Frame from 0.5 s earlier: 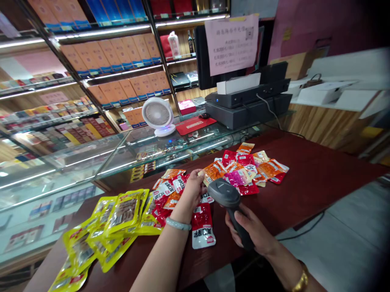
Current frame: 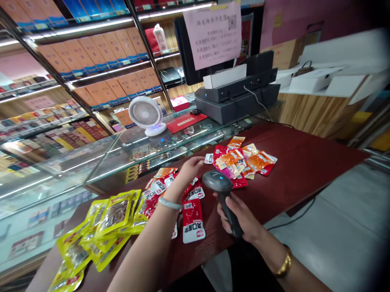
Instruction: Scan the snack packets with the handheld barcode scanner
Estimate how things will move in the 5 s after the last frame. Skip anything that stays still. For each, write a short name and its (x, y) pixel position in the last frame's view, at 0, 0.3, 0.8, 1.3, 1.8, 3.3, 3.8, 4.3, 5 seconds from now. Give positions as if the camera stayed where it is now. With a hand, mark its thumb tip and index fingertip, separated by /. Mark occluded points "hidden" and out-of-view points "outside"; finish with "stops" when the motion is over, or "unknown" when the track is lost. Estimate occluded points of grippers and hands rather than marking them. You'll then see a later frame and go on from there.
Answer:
handheld barcode scanner: (222, 195) (219, 197) (217, 199) (219, 198) (221, 196) (221, 196) (222, 196) (219, 198) (216, 205)
red and white snack packet: hidden (187, 183) (185, 173) (196, 165) (235, 165) stops
red and white snack packet: (194, 192) (194, 192) (194, 192) (194, 192) (194, 192) (204, 172) (225, 162) stops
red and white snack packet: (193, 221) (193, 221) (193, 221) (193, 221) (193, 221) (193, 221) (193, 221) (193, 221) (187, 183)
left hand: (205, 163)/(206, 160) (190, 185)/(184, 178) (188, 167)/(181, 166) (199, 159)/(192, 159) (214, 162)/(211, 160) (203, 165)/(200, 171) (212, 160)/(210, 156) (197, 215)/(189, 202) (193, 187)/(189, 180)
right hand: (225, 198)/(217, 198) (220, 200)/(215, 202) (219, 202)/(213, 204) (220, 201)/(216, 203) (223, 198)/(215, 199) (224, 198)/(217, 200) (225, 198)/(217, 199) (222, 201)/(217, 203) (219, 211)/(217, 211)

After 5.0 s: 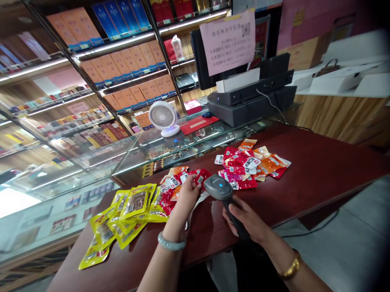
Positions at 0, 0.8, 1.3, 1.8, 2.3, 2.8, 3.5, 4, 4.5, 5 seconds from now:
handheld barcode scanner: (225, 200) (234, 191) (234, 191) (231, 192) (231, 192) (231, 192) (228, 194) (229, 192) stops
red and white snack packet: (199, 179) (224, 159) (234, 160) (234, 160) (234, 160) (234, 160) hidden hidden hidden hidden
red and white snack packet: (190, 177) (190, 177) (190, 177) (198, 175) (207, 173) (219, 158) (207, 164) stops
red and white snack packet: hidden hidden hidden hidden hidden hidden (184, 176) (206, 175) (213, 169) (224, 166)
left hand: (204, 184)/(200, 177) (221, 163)/(217, 159) (217, 168)/(218, 160) (200, 178)/(194, 171) (205, 178)/(205, 171) (228, 167)/(228, 162) (185, 183)/(180, 176) (206, 184)/(202, 164) (212, 175)/(209, 163) (218, 171)/(218, 165)
right hand: (228, 205)/(226, 207) (235, 194)/(230, 198) (235, 194)/(227, 192) stops

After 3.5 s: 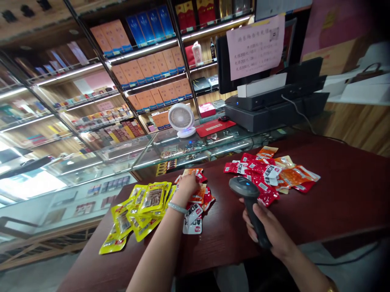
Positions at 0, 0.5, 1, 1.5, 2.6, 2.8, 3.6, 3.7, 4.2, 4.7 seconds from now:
red and white snack packet: (199, 178) (222, 179) (230, 174) (242, 172) hidden hidden hidden hidden hidden hidden
orange snack packet: (199, 193) (199, 193) (199, 193) (199, 193) (221, 167) (224, 167) (246, 172) stops
orange snack packet: hidden hidden hidden hidden hidden hidden (198, 194) (198, 194) (216, 185) (224, 176)
left hand: (199, 184)/(195, 176) (222, 188)/(219, 167) (229, 179)/(226, 167) (236, 176)/(235, 170) (224, 161)/(223, 158) (226, 161)/(225, 159) (211, 180)/(208, 176) (204, 188)/(197, 182) (214, 192)/(209, 181) (224, 182)/(220, 173)

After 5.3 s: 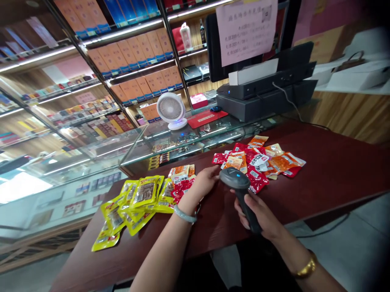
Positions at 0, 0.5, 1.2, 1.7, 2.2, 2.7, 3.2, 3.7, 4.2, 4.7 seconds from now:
handheld barcode scanner: (240, 191) (237, 192) (237, 192) (239, 192) (238, 191) (238, 192) (232, 194) (236, 192) stops
orange snack packet: (222, 172) (218, 181) (218, 181) (218, 181) (218, 181) (218, 181) hidden hidden hidden hidden
red and white snack packet: hidden (201, 181) (210, 172) (219, 162) (230, 163) stops
orange snack packet: hidden hidden hidden (207, 187) (203, 180) (199, 168) (203, 167) (212, 178) stops
red and white snack packet: hidden hidden hidden hidden hidden (208, 201) (208, 201) (208, 201) (204, 178) (202, 176)
left hand: (219, 178)/(220, 167) (204, 185)/(197, 176) (203, 174)/(209, 167) (220, 165)/(220, 158) (201, 184)/(196, 174) (197, 166)/(197, 164) (200, 165)/(200, 162) (208, 191)/(208, 182) (203, 179)/(196, 174) (202, 175)/(195, 171)
right hand: (243, 195)/(234, 193) (242, 195)/(232, 193) (241, 196)/(234, 198) (242, 195)/(235, 196) (242, 195)/(232, 192) (241, 196)/(233, 196) (236, 197)/(227, 199) (241, 194)/(230, 195) stops

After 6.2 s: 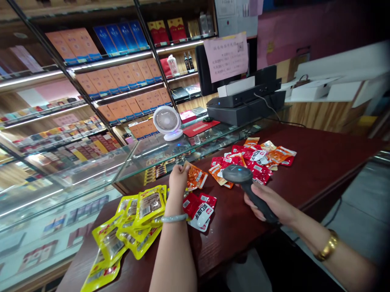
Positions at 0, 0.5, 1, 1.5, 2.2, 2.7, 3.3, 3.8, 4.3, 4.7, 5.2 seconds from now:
handheld barcode scanner: (244, 184) (235, 186) (235, 187) (238, 186) (220, 177) (217, 161) (216, 161) (218, 157) (216, 160) (216, 163) (216, 164)
orange snack packet: (195, 176) (212, 172) (219, 168) (224, 164) (232, 162) hidden hidden hidden hidden hidden hidden
orange snack packet: hidden (185, 178) (185, 178) (185, 178) (193, 180) (192, 172) (196, 163) (217, 171) (217, 175) stops
left hand: (187, 166)/(184, 172) (207, 165)/(208, 167) (210, 166)/(216, 167) (220, 175)/(220, 166) (192, 180)/(188, 177) (193, 177)/(184, 173) (196, 170)/(196, 167) (215, 170)/(213, 163) (200, 180)/(191, 181) (202, 179)/(192, 182) (203, 179)/(199, 177)
right hand: (250, 185)/(245, 192) (239, 186)/(234, 193) (240, 187)/(231, 191) (242, 187)/(233, 189) (223, 175)/(221, 184) (214, 159)/(217, 164) (218, 161)/(220, 167) (221, 156)/(224, 164) (220, 160)/(223, 167) (219, 163)/(223, 169) (218, 163)/(223, 170)

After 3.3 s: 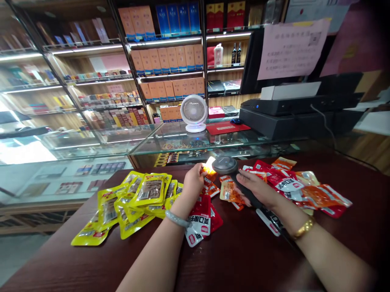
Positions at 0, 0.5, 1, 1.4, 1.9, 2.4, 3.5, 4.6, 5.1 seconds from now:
handheld barcode scanner: (233, 174) (237, 171) (234, 173) (232, 176) (232, 178) (231, 181) (230, 182) (229, 186) (232, 181)
orange snack packet: (209, 167) (230, 186) (228, 191) (228, 191) (228, 191) (228, 191) hidden hidden hidden
orange snack packet: (211, 188) (211, 188) (208, 188) (209, 189) (212, 189) (199, 166) (218, 194) stops
yellow snack packet: (178, 205) (178, 205) (178, 205) (178, 205) (178, 205) (178, 205) (192, 198) (189, 190) (209, 182)
left hand: (206, 173)/(208, 169) (228, 182)/(227, 173) (207, 185)/(197, 181) (209, 184)/(198, 182) (211, 185)/(207, 181) (197, 165)/(197, 161) (202, 190)/(198, 188) (190, 165)/(189, 170) (202, 170)/(197, 165)
right hand: (236, 175)/(235, 182) (242, 171)/(242, 181) (239, 174)/(239, 184) (236, 177)/(239, 186) (235, 177)/(238, 188) (235, 181)/(235, 188) (235, 183)/(237, 191) (233, 187)/(232, 194) (236, 182)/(238, 192)

